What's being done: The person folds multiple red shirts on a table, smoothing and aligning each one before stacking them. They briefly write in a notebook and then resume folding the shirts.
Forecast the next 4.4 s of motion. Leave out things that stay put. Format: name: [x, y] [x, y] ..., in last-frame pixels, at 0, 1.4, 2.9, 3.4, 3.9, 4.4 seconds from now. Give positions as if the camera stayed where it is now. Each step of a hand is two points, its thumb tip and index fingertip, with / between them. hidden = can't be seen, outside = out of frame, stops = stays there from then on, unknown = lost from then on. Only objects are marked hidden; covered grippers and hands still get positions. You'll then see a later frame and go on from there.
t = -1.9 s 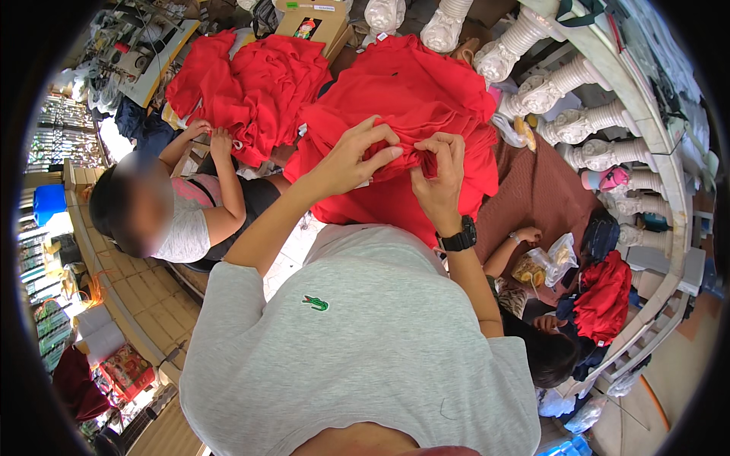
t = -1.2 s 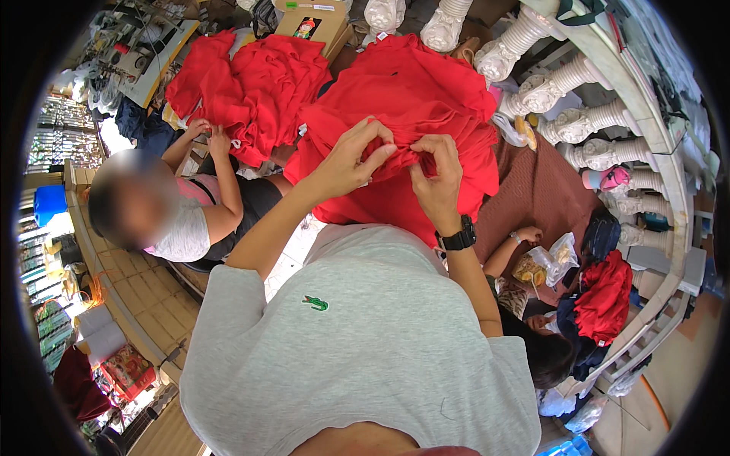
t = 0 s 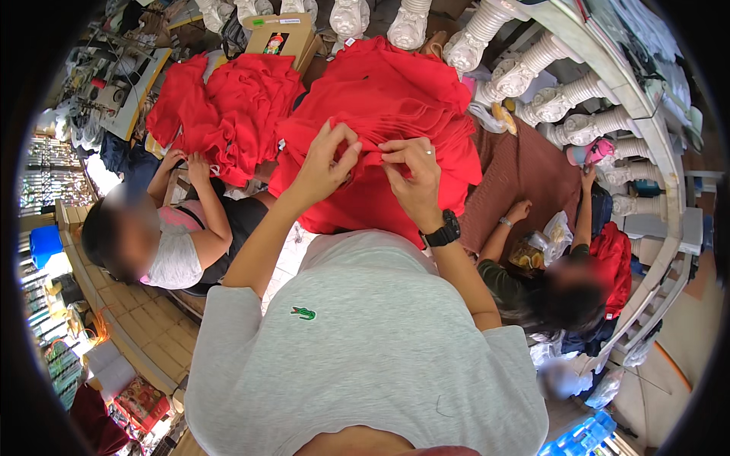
stack of red shirts: [374, 160] [381, 170] [374, 172] [380, 175] stops
left hand: [357, 148]/[354, 145] [254, 221]/[256, 203] [256, 229]/[242, 210] [254, 225]/[242, 207] [258, 231]/[244, 211] [234, 217]/[217, 199]
right hand: [387, 162]/[388, 158] [467, 201]/[495, 168] [450, 177]/[466, 146] [452, 194]/[470, 176] [441, 203]/[451, 185] [482, 203]/[485, 192]

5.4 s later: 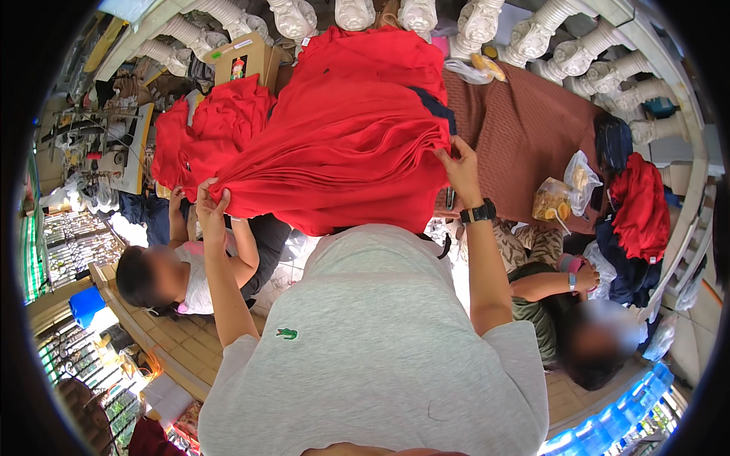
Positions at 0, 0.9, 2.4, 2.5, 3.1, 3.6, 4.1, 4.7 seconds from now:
stack of red shirts: [348, 160] [337, 155] [339, 160] [334, 161] [205, 236] [301, 174] [343, 152] [335, 143]
left hand: [227, 191]/[217, 180] [222, 212]/[210, 200] [238, 223]/[225, 211] [241, 224]/[226, 210] unknown
right hand: [437, 152]/[439, 141] [427, 112]/[423, 90] [412, 113]/[417, 105] [416, 127]/[420, 119] unknown

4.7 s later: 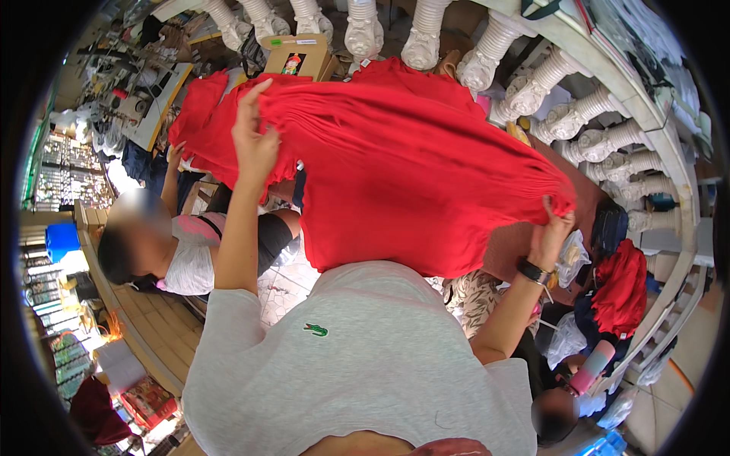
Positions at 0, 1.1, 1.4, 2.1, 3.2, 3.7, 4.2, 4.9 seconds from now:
stack of red shirts: [399, 182] [405, 164] [400, 162] [393, 154] [395, 149] [392, 154] [403, 130] [397, 208]
left hand: [276, 126]/[273, 89] [333, 101]/[350, 85] [328, 117]/[339, 100] [349, 86]/[361, 76] [359, 88]/[374, 90] [347, 100]/[363, 91] [282, 92]/[293, 64] [328, 203]/[319, 175]
right hand: [543, 201]/[553, 192] [476, 109]/[478, 100] [457, 112]/[458, 108] [472, 147]/[470, 134] [473, 157]/[467, 130] [477, 151]/[472, 130] [531, 157]/[534, 145] [510, 185]/[516, 174]

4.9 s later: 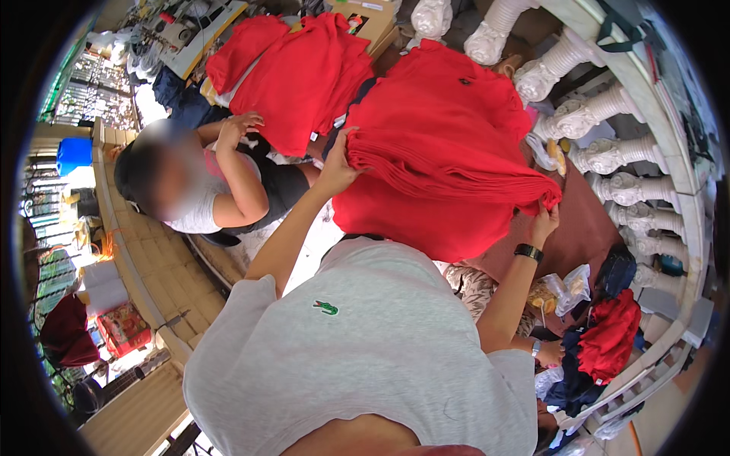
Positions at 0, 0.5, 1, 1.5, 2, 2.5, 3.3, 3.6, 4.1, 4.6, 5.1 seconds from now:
stack of red shirts: [428, 188] [532, 237] [519, 236] [481, 170] [436, 151] [434, 144] [422, 163] [422, 164] stops

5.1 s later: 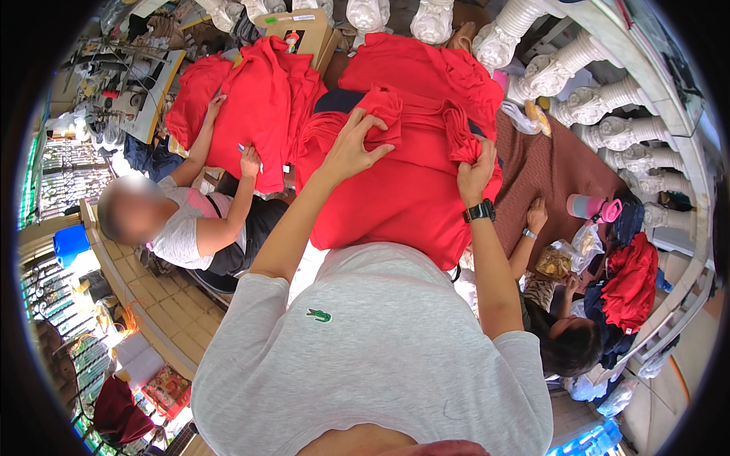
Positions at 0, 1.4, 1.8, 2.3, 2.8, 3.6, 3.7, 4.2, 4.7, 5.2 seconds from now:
stack of red shirts: [394, 185] [393, 179] [400, 157] [406, 160] [432, 158] [413, 153] [406, 156] [399, 165] [401, 168] [406, 168]
left hand: [390, 147]/[381, 127] [346, 102]/[340, 92] [303, 89]/[283, 74] [392, 59]/[405, 49] [449, 78]/[458, 74] [469, 102]/[480, 94] [457, 102]/[466, 89] [393, 118]/[413, 92] [324, 114]/[347, 100] [423, 80]/[448, 85]
right hand: [471, 161]/[475, 137] [470, 161]/[473, 138] [515, 144]/[513, 126] [469, 150]/[456, 124] [450, 170]/[448, 145] [483, 127]/[480, 107] [483, 133]/[479, 112] [491, 135]/[487, 118] [491, 212]/[494, 203] [456, 263]/[457, 257]

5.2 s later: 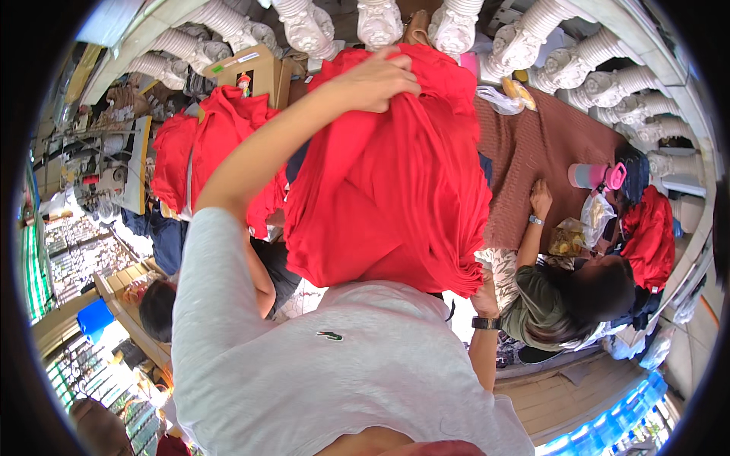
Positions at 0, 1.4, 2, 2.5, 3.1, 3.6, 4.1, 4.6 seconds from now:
stack of red shirts: [386, 199] [392, 247] outside [307, 384] [317, 331] [292, 334] [290, 328] [271, 311]
left hand: [378, 101]/[406, 98] [232, 259]/[235, 229] outside [299, 397]/[285, 384] [317, 323]/[308, 297] [293, 349]/[281, 321] [290, 316]/[282, 282] [325, 288]/[322, 238]
right hand: [460, 277]/[460, 272] [541, 170]/[534, 145] unknown

